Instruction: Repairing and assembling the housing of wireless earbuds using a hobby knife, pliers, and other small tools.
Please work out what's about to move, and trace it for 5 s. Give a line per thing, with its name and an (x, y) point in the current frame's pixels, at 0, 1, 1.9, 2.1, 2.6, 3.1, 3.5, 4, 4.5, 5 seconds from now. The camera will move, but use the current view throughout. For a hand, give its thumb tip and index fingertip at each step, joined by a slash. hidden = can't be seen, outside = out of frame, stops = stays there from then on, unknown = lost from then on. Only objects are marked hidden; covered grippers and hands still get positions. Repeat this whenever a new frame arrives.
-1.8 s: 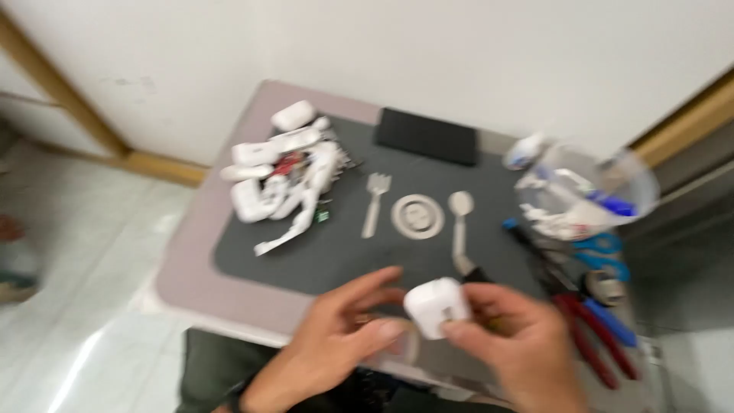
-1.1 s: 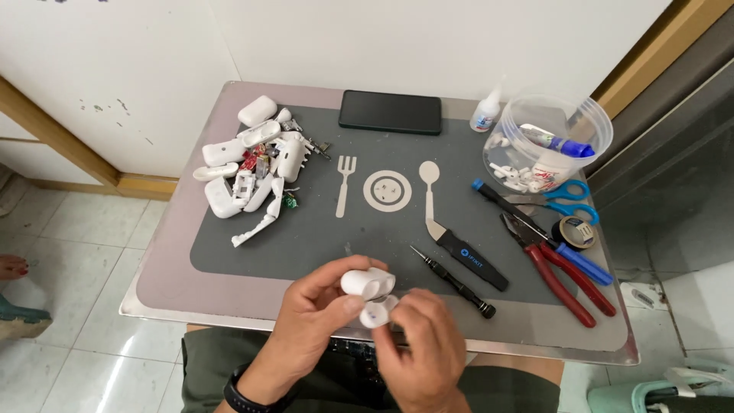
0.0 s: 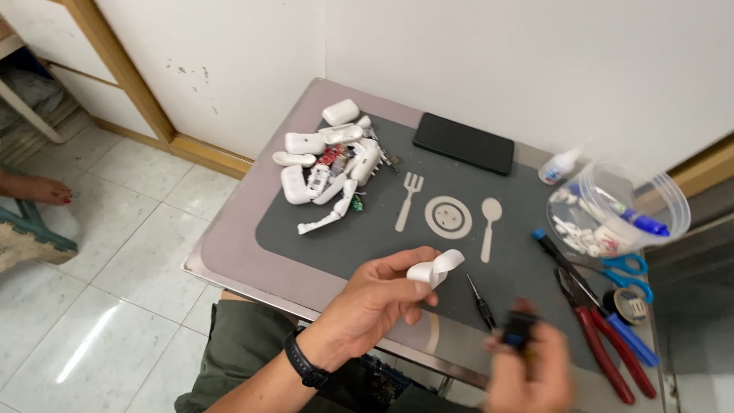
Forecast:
white earbud case outer shell: (427, 273) (412, 289) (413, 289) (412, 289) (428, 296) (418, 290) (415, 291) (414, 291) (430, 293) (424, 285)
black-handled pry knife: (518, 328) (433, 332) (495, 311) (523, 310) (469, 325) (457, 335) (446, 335) (437, 336) (451, 333) (439, 311)
black precision screwdriver: (482, 305) (482, 305) (464, 285) (512, 272) (544, 291) stops
white earbud case lid: (450, 260) (429, 288) hidden hidden hidden (441, 296) (441, 294) (440, 292) (456, 293) (447, 284)
left hand: (428, 289)/(438, 255) (408, 259)/(429, 259) (400, 257)/(419, 252) (399, 258)/(419, 252) (420, 266)/(435, 268) (413, 260)/(429, 263) (410, 258)/(427, 264) (410, 260)/(427, 264) (442, 276)/(441, 277) (427, 262)/(426, 253)
right hand: (502, 348)/(517, 313) (428, 344)/(416, 353) (486, 310)/(489, 291) (520, 309)/(525, 292) (423, 331)/(467, 301) (452, 343)/(432, 342) (444, 341)/(424, 363) (433, 343)/(433, 389) (444, 339)/(469, 375) (434, 320)/(443, 333)

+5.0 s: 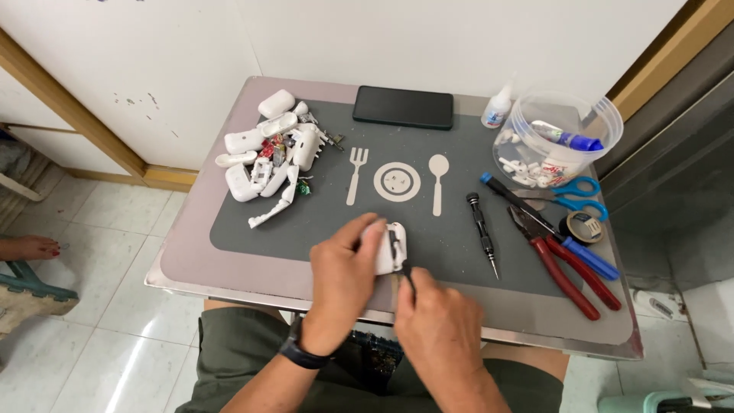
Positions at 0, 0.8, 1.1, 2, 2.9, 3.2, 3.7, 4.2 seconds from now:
white earbud case outer shell: (384, 250) (346, 236) (355, 247) (321, 177) stops
black-handled pry knife: (407, 273) (480, 242) (490, 244) (482, 234) stops
white earbud case lid: (398, 243) (412, 236) (412, 236) hidden (391, 247) (396, 240) (394, 225) (369, 221)
white inner lid liner: hidden hidden hidden hidden (394, 245) (398, 239) (385, 230) (372, 221)
white inner case frame: hidden (429, 237) (429, 237) (432, 241) (411, 259) (411, 254) (389, 277) (426, 233)
small blue circuit board: hidden hidden hidden hidden (421, 261) (420, 258) (424, 241) (428, 225)
left hand: (380, 227)/(381, 220) (343, 190)/(365, 212) (366, 253)/(368, 225) (436, 261)/(437, 215) (384, 230)/(405, 221) (392, 241)/(401, 216) (393, 226)/(393, 203) (376, 229)/(377, 211)
right hand: (402, 283)/(414, 293) (467, 255)/(493, 219) (488, 256)/(507, 214) (479, 252)/(476, 239) (427, 263)/(402, 268) (429, 259)/(403, 263) (406, 284)/(395, 265) (478, 252)/(498, 224)

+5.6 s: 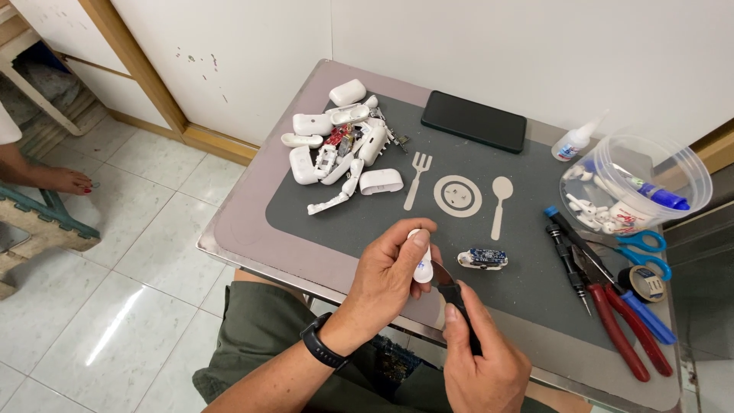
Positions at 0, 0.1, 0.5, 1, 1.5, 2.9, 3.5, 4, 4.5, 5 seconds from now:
black-handled pry knife: (455, 302) (456, 302) (456, 301) (456, 300) (452, 296) (465, 290) (448, 263) (429, 250) (430, 249) (438, 260)
white earbud case lid: (421, 257) (421, 257) (423, 258) (425, 258) (435, 254) (410, 230) (411, 243) (404, 253) (401, 257) (399, 258)
white inner lid liner: (423, 264) (423, 264) (425, 264) (427, 265) hidden (441, 258) (453, 220) (440, 211) (446, 212) (453, 221)
left hand: (423, 233)/(440, 232) (424, 234)/(440, 232) (425, 235)/(441, 233) (428, 238)/(443, 233) (440, 252)/(450, 240) (409, 202)/(432, 206) (417, 233)/(420, 213) (408, 241)/(407, 224) (407, 237)/(405, 225) (422, 248)/(415, 259)
right hand: (453, 312)/(463, 286) (453, 312)/(464, 285) (456, 311)/(465, 288) (457, 309)/(466, 288) (452, 307)/(462, 287) (463, 302)/(465, 269) (434, 272)/(436, 285) (412, 260)/(412, 268) (404, 260)/(405, 271) (418, 268)/(419, 291)

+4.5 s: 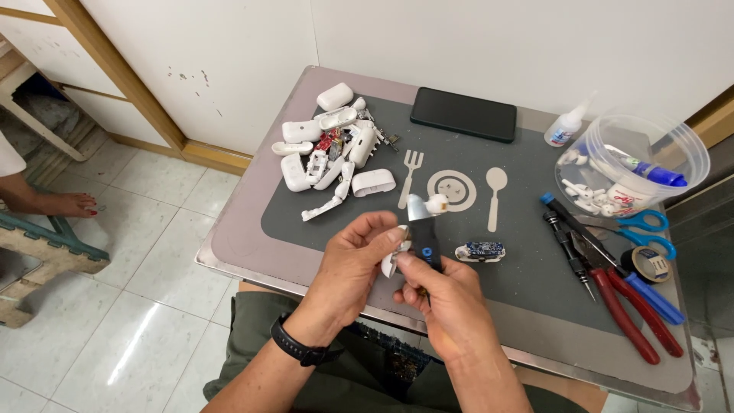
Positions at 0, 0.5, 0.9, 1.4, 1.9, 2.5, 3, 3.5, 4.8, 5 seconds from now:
black-handled pry knife: (424, 243) (433, 253) (430, 279) (524, 296) (599, 273) (529, 269) stops
black precision screwdriver: (571, 251) (571, 251) (571, 251) (571, 251) (571, 251) (571, 251) (571, 251) (540, 227) (487, 249) (485, 248)
white earbud case lid: (395, 252) (391, 254) (390, 242) (337, 140) (317, 153) stops
white inner lid liner: (437, 204) (444, 213) (411, 234) (372, 185) (339, 144) stops
white inner case frame: (481, 254) (481, 254) (481, 254) (481, 254) (481, 254) (430, 255) (426, 256) (427, 257) (430, 263) (429, 263)
small blue circuit board: (485, 248) (485, 248) (485, 248) (485, 248) (485, 248) (432, 249) (430, 249) (430, 251) (430, 259) (430, 258)
left hand: (399, 233)/(397, 221) (415, 242)/(409, 253) (426, 246)/(427, 227) (330, 149)/(334, 150) (468, 255)/(472, 217) (423, 260)/(425, 241) (418, 267)/(419, 215) (418, 267)/(424, 219) (414, 266)/(426, 252) (413, 265)/(425, 253)
right hand: (398, 256)/(401, 267) (414, 263)/(415, 286) (417, 285)/(440, 316) (501, 290)/(509, 285) (599, 288)/(575, 272) (583, 281)/(588, 272) (652, 284)/(647, 264) (550, 240)/(545, 205) (486, 240)/(520, 225) (486, 239)/(517, 224)

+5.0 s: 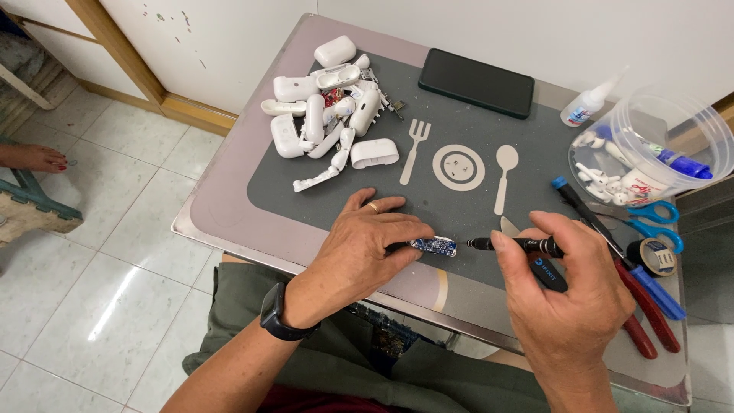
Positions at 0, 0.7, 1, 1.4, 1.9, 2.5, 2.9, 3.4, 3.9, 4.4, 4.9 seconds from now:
black precision screwdriver: (510, 244) (483, 216) (483, 212) (491, 210) (491, 213) (489, 213) (485, 212) (482, 212) (482, 210) (498, 215) (512, 219)
right hand: (501, 229)/(541, 215) (480, 215)/(477, 196) (486, 210)/(472, 162) (483, 193)/(480, 174) (480, 190)/(486, 166) (490, 196)/(484, 172) (470, 206)/(470, 162) (482, 220)/(487, 154) (491, 218)/(478, 144) (492, 222)/(482, 137) (496, 228)/(481, 140)

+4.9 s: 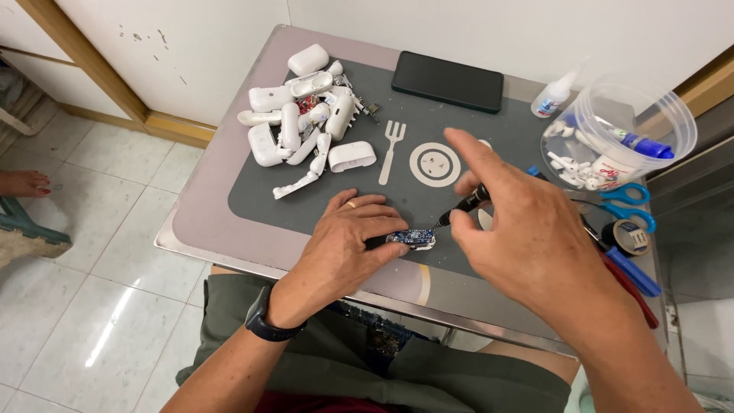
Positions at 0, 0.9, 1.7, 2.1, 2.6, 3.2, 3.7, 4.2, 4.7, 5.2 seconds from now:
black precision screwdriver: (463, 206) (475, 212) (529, 237) (535, 253) (613, 269) (452, 260) (451, 258) (454, 261) (470, 269) (482, 258)
white inner case frame: (412, 242) (412, 240) (409, 244) (409, 244) (413, 243) (408, 245) (407, 244) (412, 245) (428, 252) (437, 249)
small blue circuit board: (413, 236) (414, 234) (412, 237) (412, 237) (413, 239) (400, 210) (334, 171) (308, 167) stops
left hand: (405, 247)/(408, 231) (419, 251)/(421, 220) (399, 192)/(375, 205) (443, 141)/(409, 146) (419, 251)/(416, 229) (381, 215)/(402, 215) (318, 178)/(316, 204) (412, 258)/(408, 227) (419, 250)/(426, 255) (413, 234)/(420, 239)
right hand: (466, 219)/(446, 135) (477, 209)/(460, 149) (540, 233)/(545, 201) (545, 260)/(558, 245) (602, 286)/(599, 248) (429, 260)/(429, 228) (431, 259)/(428, 245) (434, 263)/(430, 236) (439, 263)/(431, 241) (452, 254)/(446, 280)

